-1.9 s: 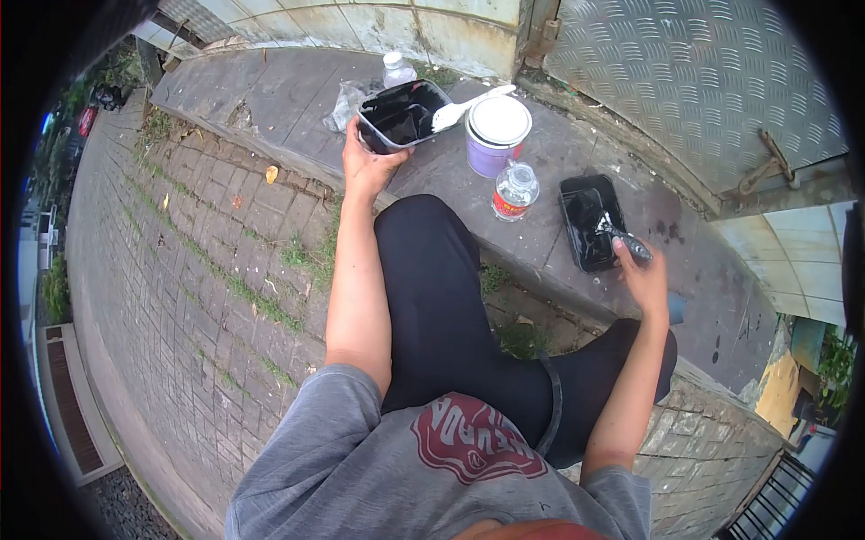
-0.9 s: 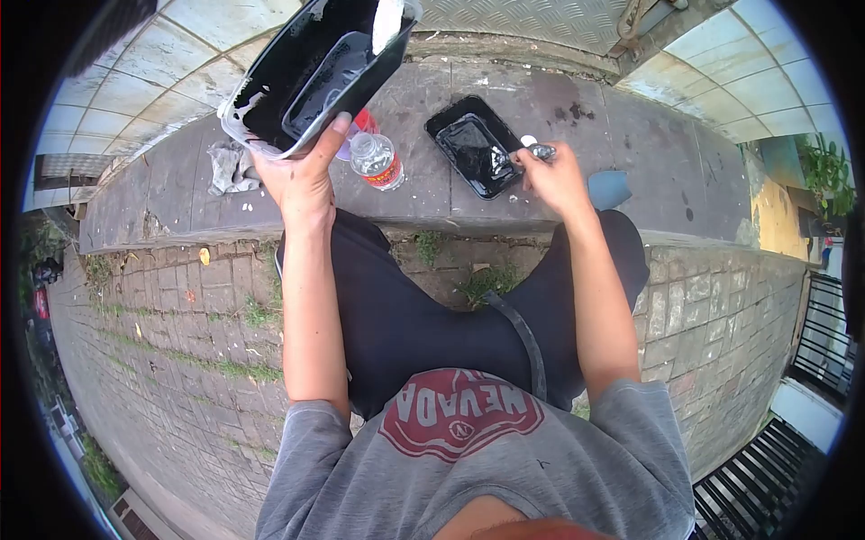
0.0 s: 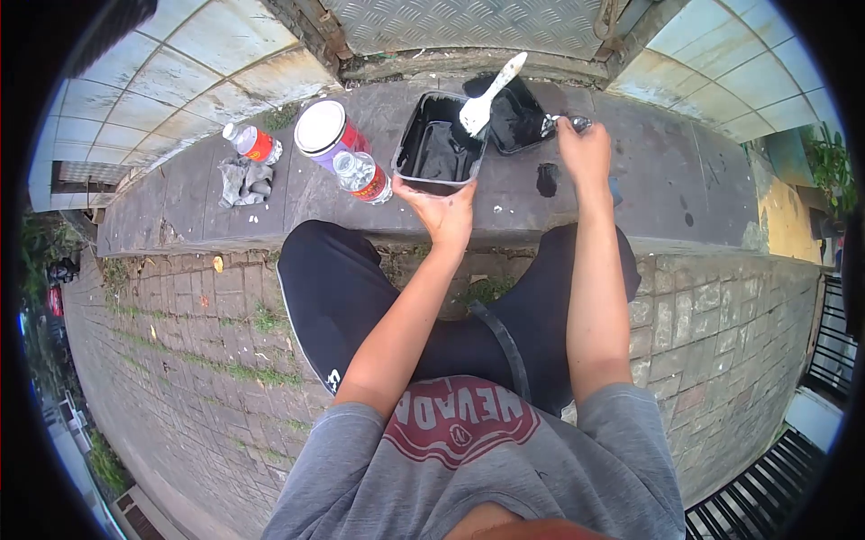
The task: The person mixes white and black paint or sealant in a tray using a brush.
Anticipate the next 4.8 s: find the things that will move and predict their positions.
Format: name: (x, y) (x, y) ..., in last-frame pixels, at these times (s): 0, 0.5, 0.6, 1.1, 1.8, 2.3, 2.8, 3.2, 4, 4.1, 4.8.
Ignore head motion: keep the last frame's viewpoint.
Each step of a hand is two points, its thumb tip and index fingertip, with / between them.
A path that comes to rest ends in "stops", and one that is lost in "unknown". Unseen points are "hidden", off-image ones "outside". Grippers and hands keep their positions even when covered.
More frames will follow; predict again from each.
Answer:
black plastic tray: (511, 113) (507, 109) (507, 109) (507, 109) (529, 102) (535, 98) (544, 115) (558, 125) (545, 129) (542, 126) (528, 122)
white-handled paintbrush: (484, 101) (458, 93) stops
dark paint-stained brush: (557, 126) (551, 125) (551, 125) (553, 126) (568, 125) (576, 136) (575, 148) (577, 158) (555, 151) (563, 151) (567, 145)
left hand: (478, 172)/(404, 162) (476, 165)/(401, 180) (478, 168)/(400, 183) (515, 171)/(480, 145) (507, 125)/(512, 125) (490, 104)/(526, 88) (505, 121)/(551, 104) (513, 122)/(564, 110) (513, 126)/(561, 117) (507, 126)/(555, 112) (487, 116)/(533, 103)
right hand: (558, 122)/(566, 135) (554, 123)/(560, 132) (554, 125)/(561, 132) (561, 111)/(565, 114) (580, 115)/(579, 120) (593, 126)/(586, 133) (578, 134)/(581, 145) (583, 144)/(589, 155) (555, 141)/(560, 144) (562, 143)/(570, 147) (563, 134)/(576, 139)

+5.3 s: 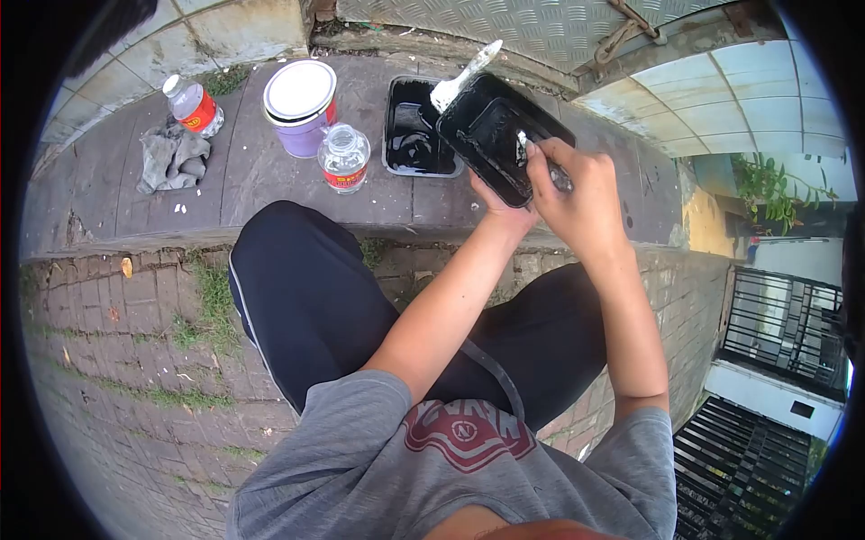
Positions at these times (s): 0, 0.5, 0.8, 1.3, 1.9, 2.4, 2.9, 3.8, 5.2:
black plastic tray: (503, 135) (503, 129) (497, 126) (497, 120) (474, 113) (467, 111) (475, 128) (489, 129) (529, 119)
dark paint-stained brush: (532, 153) (475, 141) (451, 132) (423, 144) (376, 147) (359, 134) (383, 150) (409, 160) (589, 132)
left hand: (470, 145)/(516, 124) (471, 157)/(515, 126) (471, 146)/(517, 111) (475, 136)/(516, 103) (474, 124)/(509, 97) (473, 122)/(503, 90) (477, 129)/(505, 103) (491, 129)/(516, 107) (483, 111)/(493, 106)
right hand: (534, 149)/(539, 155) (507, 139)/(516, 149) (494, 129)/(503, 142) (486, 136)/(496, 143) (458, 150)/(470, 160) (442, 145)/(458, 154) (450, 186)/(451, 165) (454, 188)/(454, 166) (564, 117)/(562, 126)

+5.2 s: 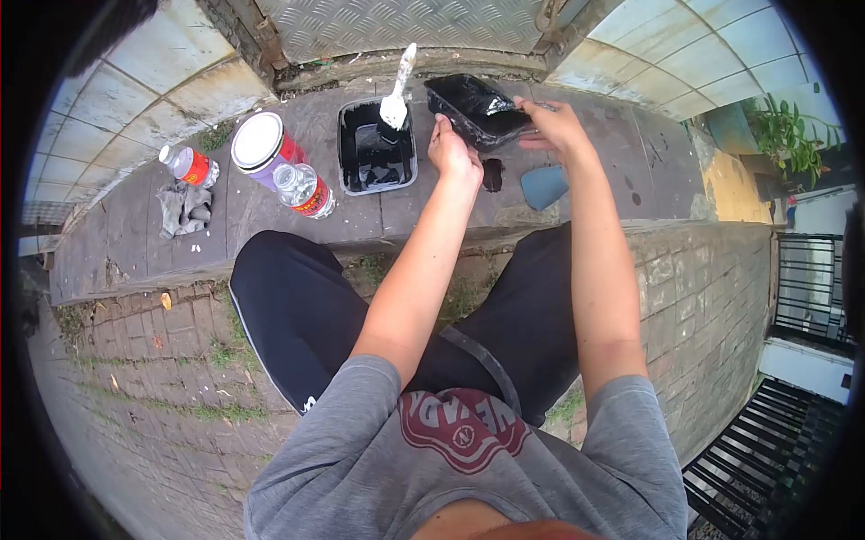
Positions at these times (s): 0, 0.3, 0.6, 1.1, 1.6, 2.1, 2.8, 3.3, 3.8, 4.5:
clear-rimmed plastic tub coated in black paint: (377, 146) (377, 146) (377, 146) (377, 146) (377, 146) (395, 148) (393, 146) (396, 146) (385, 149) (385, 149)
black plastic tray: (477, 111) (472, 106) (488, 126) (481, 137) stops
white-handled paintbrush: (397, 96) (397, 96) (397, 96) (397, 96) (397, 96) (418, 137) (412, 130) (420, 120) (410, 141) (408, 139)
dark paint-stained brush: (507, 107) (517, 102) (546, 123) (534, 174) stops
left hand: (436, 114)/(447, 107) (446, 117)/(451, 111) (452, 138)/(446, 131) (458, 191)/(430, 174) (419, 176)/(347, 121) (415, 197)/(369, 123) (417, 189)/(357, 123) (418, 190)/(356, 124) (402, 209)/(360, 190) (332, 198)/(297, 173)
right hand: (513, 99)/(523, 109) (507, 95)/(521, 104) (523, 122)/(536, 131) (527, 137)/(551, 125) (388, 92)/(410, 64) (421, 137)/(428, 132) (408, 129)/(416, 125) (412, 114)/(419, 118) (404, 133)/(413, 136) (401, 136)/(411, 132)

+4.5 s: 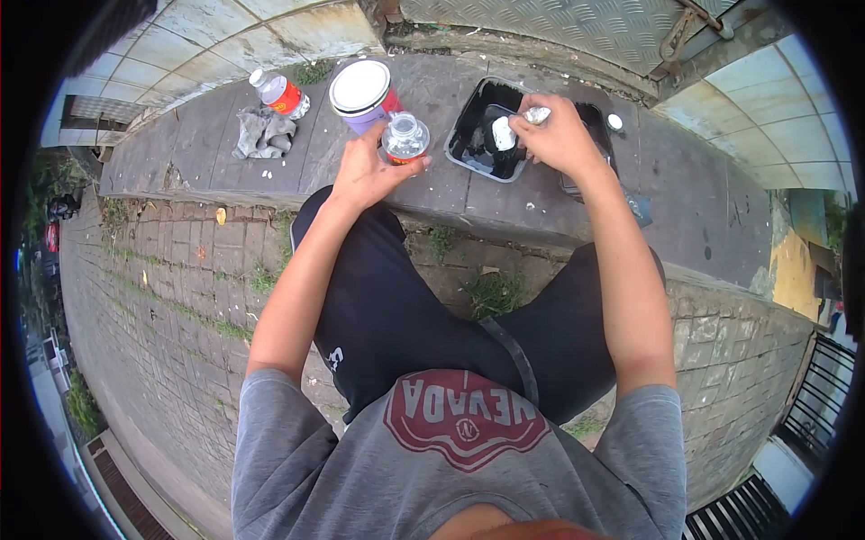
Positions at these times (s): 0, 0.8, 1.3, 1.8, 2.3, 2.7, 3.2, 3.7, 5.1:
white-handled paintbrush: (514, 127) (514, 129) (514, 128) (515, 128) (521, 128) (521, 151) (502, 156) (503, 155) (514, 159)
uncapped clear bottle with red label: (404, 142) (435, 133) (438, 134) (417, 121) stops
left hand: (425, 163)/(395, 129) (425, 160)/(422, 111) (425, 156)/(424, 113) (437, 138)/(404, 108) (450, 197)/(421, 159) (519, 198)/(456, 141) (513, 187)/(447, 147) (505, 188)/(444, 138) (508, 189)/(451, 136)
right hand: (510, 122)/(520, 121) (511, 123)/(520, 122) (511, 124)/(521, 123) (515, 121)/(525, 128) (520, 116)/(530, 121) (518, 134)/(527, 146) (499, 144)/(509, 159) (504, 142)/(513, 150) (518, 141)/(523, 150)

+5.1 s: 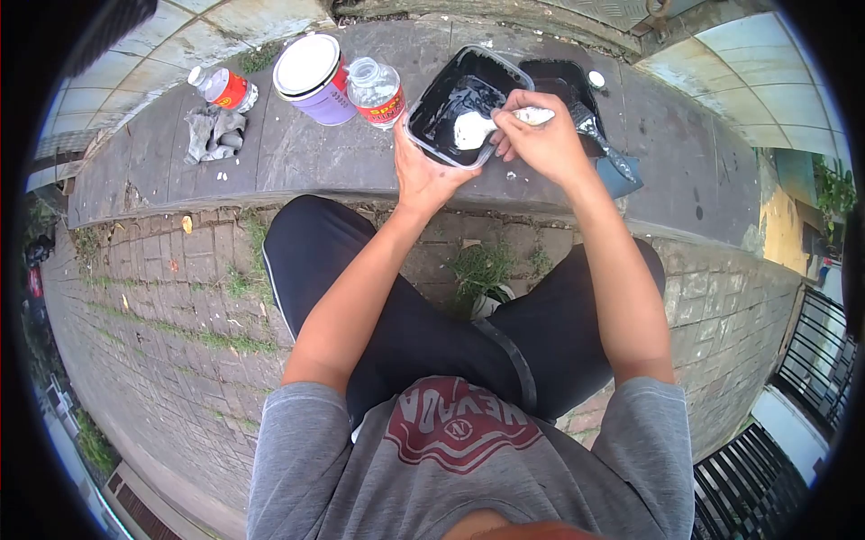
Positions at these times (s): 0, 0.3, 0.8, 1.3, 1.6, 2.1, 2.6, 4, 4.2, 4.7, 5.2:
white-handled paintbrush: (489, 126) (500, 88) (490, 104) (476, 120) (473, 107) (465, 115) (462, 116) (469, 117) (461, 121) (458, 122) (496, 121)
left hand: (486, 160)/(416, 106) (485, 156)/(415, 106) (485, 158)/(418, 107) (486, 161)/(415, 106) (487, 162)/(413, 105) (481, 153)/(421, 107) (481, 151)/(420, 108) (474, 150)/(415, 108) (470, 154)/(422, 111) (473, 151)/(422, 108) (486, 160)/(419, 104)
right hand: (494, 106)/(500, 116) (501, 84)/(511, 88) (493, 128)/(493, 107) (481, 150)/(480, 127) (472, 131)/(473, 110) (466, 150)/(468, 125) (467, 152)/(461, 127) (461, 152)/(462, 129) (446, 155)/(453, 134) (444, 149)/(454, 138) (502, 113)/(505, 116)

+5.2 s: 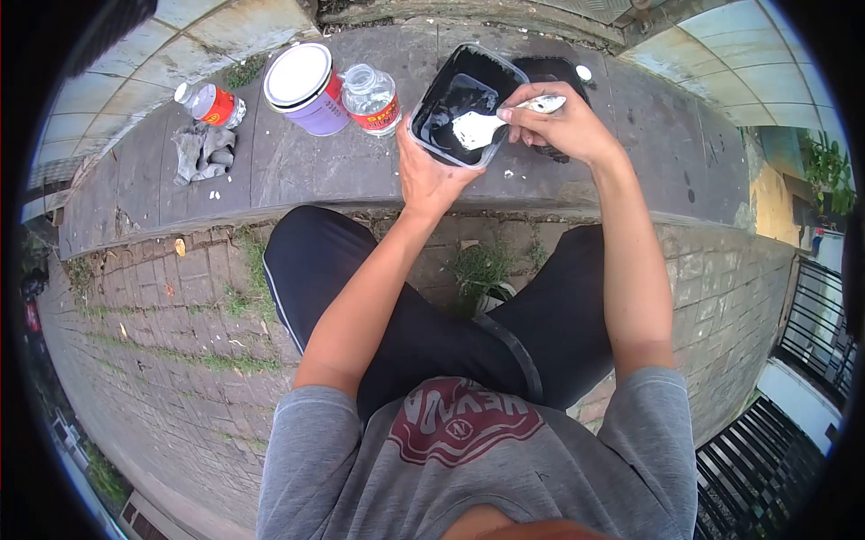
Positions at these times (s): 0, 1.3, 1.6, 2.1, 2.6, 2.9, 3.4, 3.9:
white-handled paintbrush: (493, 121) (502, 96) (488, 116) (484, 120) (481, 110) (483, 116) (495, 108) (491, 96)
left hand: (483, 161)/(413, 109) (487, 153)/(418, 106) (484, 156)/(416, 109) (485, 155)/(412, 107) (485, 157)/(413, 107) (485, 156)/(413, 108) (493, 160)/(413, 111) (391, 130)/(331, 98)
right hand: (500, 113)/(502, 116) (510, 81)/(511, 93) (495, 95)/(499, 107) (488, 106)/(494, 116) (485, 99)/(488, 109) (487, 101)/(492, 112) (492, 99)/(505, 96) (488, 77)/(502, 77)

